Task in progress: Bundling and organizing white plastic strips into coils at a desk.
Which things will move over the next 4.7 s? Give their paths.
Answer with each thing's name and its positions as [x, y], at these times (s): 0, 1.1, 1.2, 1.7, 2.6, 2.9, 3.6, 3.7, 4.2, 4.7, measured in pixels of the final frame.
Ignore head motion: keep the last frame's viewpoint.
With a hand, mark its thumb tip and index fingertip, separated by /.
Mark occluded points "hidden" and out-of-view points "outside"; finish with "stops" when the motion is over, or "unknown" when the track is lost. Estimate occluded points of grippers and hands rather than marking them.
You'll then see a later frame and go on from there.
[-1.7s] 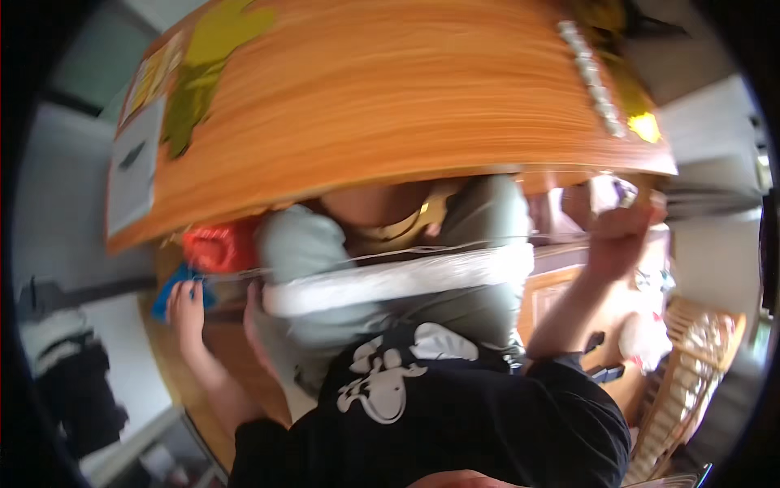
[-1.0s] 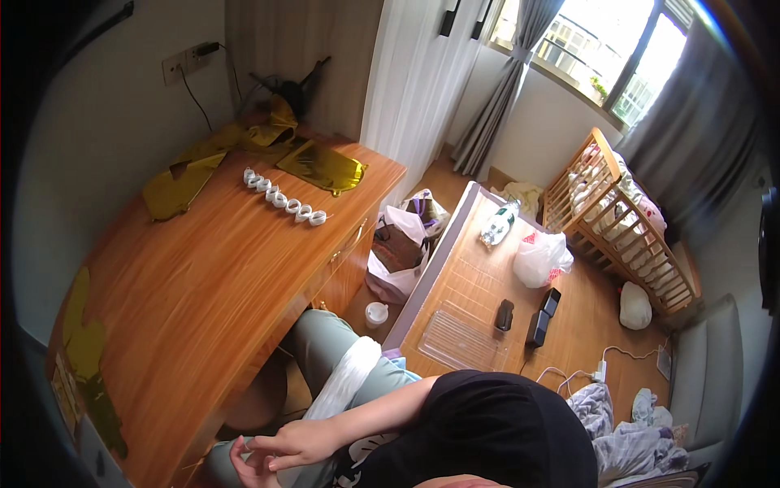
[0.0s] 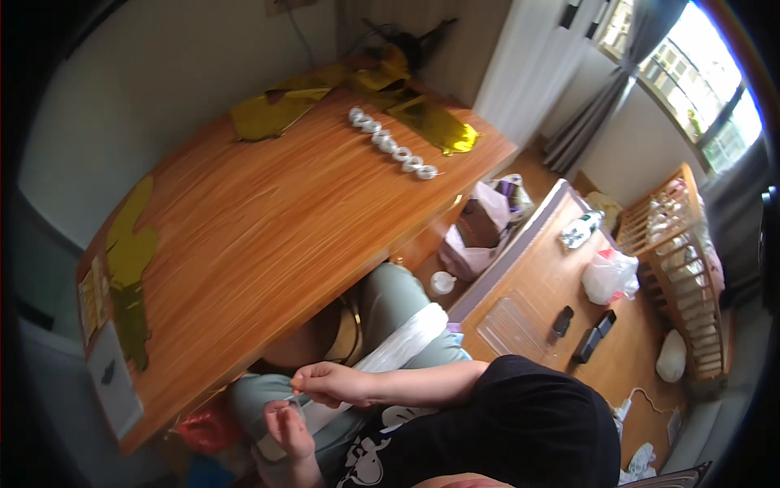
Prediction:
white plastic strip: [294, 396] [310, 392] [311, 391] [299, 413] [314, 393] [294, 406] [301, 407] [276, 397] [303, 416] [284, 395]
left hand: [285, 410]/[281, 404] [317, 412]/[281, 384] [322, 417]/[286, 386] [303, 410]/[268, 387] [317, 419]/[300, 396] [289, 416]/[266, 398] [300, 421]/[277, 398] [283, 409]/[252, 390] [290, 443]/[263, 386] [292, 440]/[251, 383]
right hand: [294, 382]/[300, 395] [304, 368]/[302, 373] [304, 363]/[302, 368] [310, 413]/[308, 414] [312, 343]/[311, 347] [334, 389]/[336, 387] [319, 376]/[318, 374] [323, 400]/[322, 399] [309, 391]/[312, 392] [317, 402]/[321, 402]

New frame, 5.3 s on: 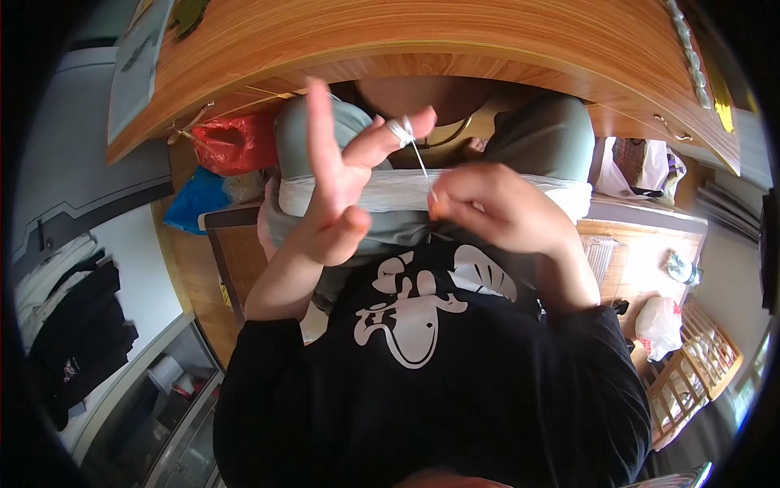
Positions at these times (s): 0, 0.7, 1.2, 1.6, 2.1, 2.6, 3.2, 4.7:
white plastic strip: [401, 131] [421, 232] [427, 151] [432, 151] [437, 194] [428, 180] [423, 167] [437, 207]
left hand: [379, 214]/[353, 83] [333, 228]/[429, 124] [395, 218]/[397, 96] [424, 219]/[403, 101] [425, 215]/[421, 120] [437, 209]/[413, 125] [426, 182]/[420, 130] [436, 211]/[424, 140]
right hand: [455, 195]/[454, 199] [496, 131]/[487, 141] [461, 200]/[462, 200] [460, 201]/[459, 210] [468, 165]/[462, 172] [443, 186]/[443, 194] [445, 173]/[440, 165] [455, 219]/[450, 207]

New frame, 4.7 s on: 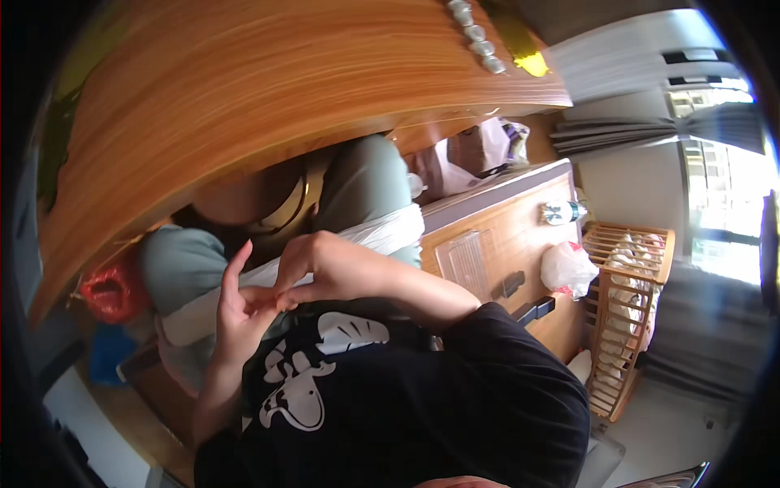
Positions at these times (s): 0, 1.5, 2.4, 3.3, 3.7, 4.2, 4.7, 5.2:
white plastic strip: [275, 299] [533, 83] [507, 88] [512, 88] [518, 94] [511, 89] [506, 81] [501, 78]
left hand: [280, 301]/[246, 245] [243, 284]/[241, 263] [233, 284]/[234, 273] stops
right hand: [290, 304]/[283, 295] [541, 86]/[544, 80] [520, 86]/[520, 80] [520, 103]/[519, 86] [532, 91]/[534, 91] [512, 91]/[520, 91] [513, 92]/[511, 82] [512, 89]/[519, 73]

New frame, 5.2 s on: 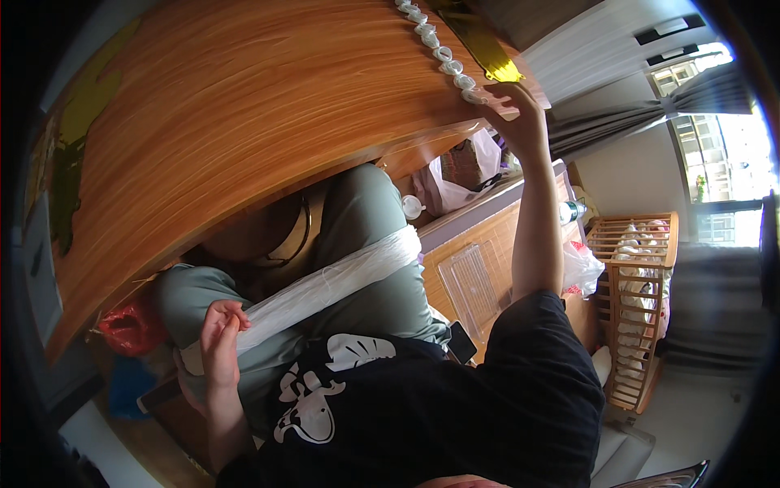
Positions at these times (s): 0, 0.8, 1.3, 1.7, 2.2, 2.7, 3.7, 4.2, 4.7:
white plastic strip: hidden hidden hidden hidden hidden hidden [238, 354] [255, 299] [273, 254]
left hand: [235, 317]/[236, 306] [217, 315]/[219, 305] [209, 314]/[210, 302] [211, 313]/[205, 299] [258, 325]/[255, 313] [255, 349]/[251, 342] [216, 359]/[214, 358] [320, 334]/[309, 296] [161, 336]/[168, 336]
right hand: [485, 104]/[490, 87] [480, 99]/[483, 82] [487, 101]/[485, 90] [473, 147]/[474, 139] [335, 306]/[331, 291] [330, 277]/[328, 271] [297, 357]/[282, 336] [228, 188]/[216, 219] unknown

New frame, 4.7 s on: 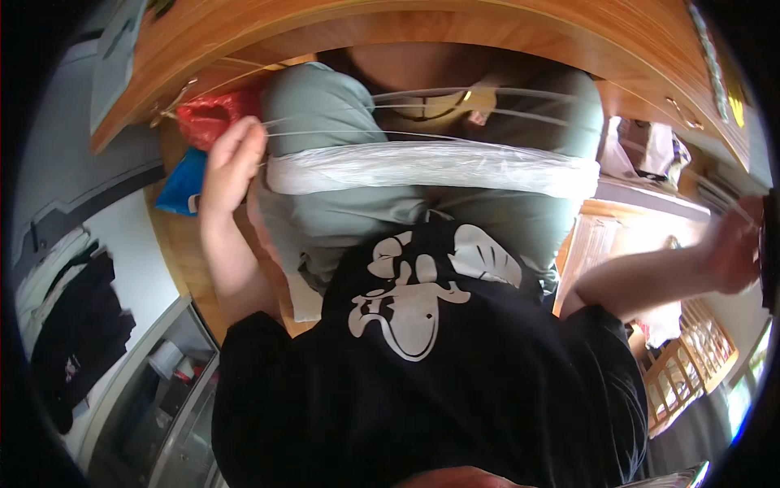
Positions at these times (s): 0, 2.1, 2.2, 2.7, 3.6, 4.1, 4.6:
white plastic strip: [451, 98] [426, 159] [437, 166] [409, 161] [409, 177] [409, 170] [423, 141]
left hand: [251, 133]/[260, 136] [445, 191]/[412, 95] [430, 180]/[412, 123] [389, 138]/[394, 113] [406, 146]/[391, 102] [389, 148]/[398, 130] [387, 200]/[402, 115]

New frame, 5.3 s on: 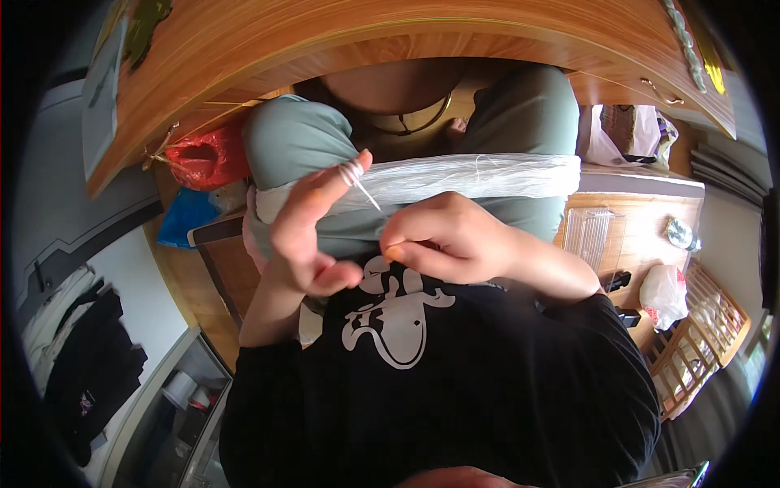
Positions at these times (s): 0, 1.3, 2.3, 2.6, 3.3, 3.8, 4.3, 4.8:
white plastic strip: [353, 174] [306, 199] [393, 179] [382, 148] [376, 188] [404, 181] [380, 155] [382, 161]
left hand: [353, 284]/[325, 185] [276, 193]/[263, 136] [363, 215]/[322, 122] [313, 158]/[328, 90] [350, 178]/[347, 117] [392, 187]/[378, 121] [355, 159]/[360, 113] [380, 171]/[390, 136]
right hand: [404, 246]/[402, 252] [381, 222]/[385, 229] [453, 160]/[457, 184] [424, 187]/[428, 198] [411, 163]/[412, 178] [423, 131]/[417, 150] [412, 143]/[409, 157] [401, 147]/[397, 159]

